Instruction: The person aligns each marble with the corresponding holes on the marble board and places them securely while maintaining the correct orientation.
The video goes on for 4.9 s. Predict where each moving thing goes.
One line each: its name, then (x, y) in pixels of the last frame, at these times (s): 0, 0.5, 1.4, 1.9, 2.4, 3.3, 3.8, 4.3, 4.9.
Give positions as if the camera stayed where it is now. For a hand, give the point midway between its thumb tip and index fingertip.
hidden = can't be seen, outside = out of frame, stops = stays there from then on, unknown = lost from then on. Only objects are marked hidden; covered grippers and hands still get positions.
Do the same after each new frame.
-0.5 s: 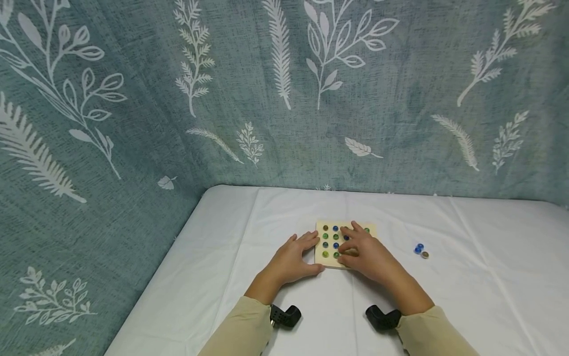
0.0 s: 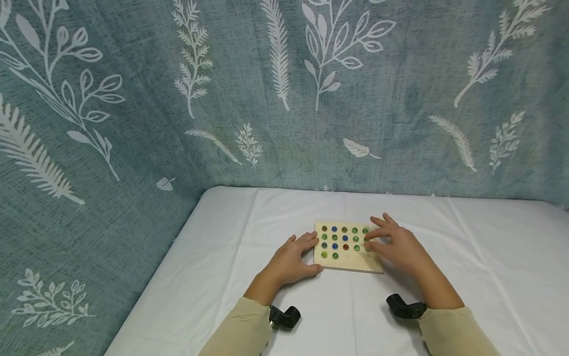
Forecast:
blue glass marble: hidden hidden (418, 247) (419, 241) (397, 241) (354, 257) (349, 256) stops
right hand: (368, 239) (408, 232) (417, 241) (418, 238) (396, 240) (356, 258) (350, 257) (350, 257) (376, 241)

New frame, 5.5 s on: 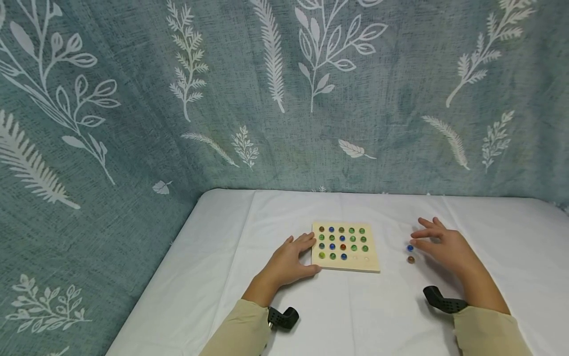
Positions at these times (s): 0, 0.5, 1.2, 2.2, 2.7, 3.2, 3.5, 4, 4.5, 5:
blue glass marble: (410, 248) (409, 246) (405, 242) (357, 258) stops
amber glass marble: (411, 260) (411, 260) (411, 260) (411, 260) (411, 260) (411, 260) (411, 260) (410, 263) (408, 261) (382, 257)
right hand: (410, 236) (409, 242) (405, 241) (359, 257) (356, 258) (378, 243) (400, 243) (410, 254) (406, 260) (383, 257)

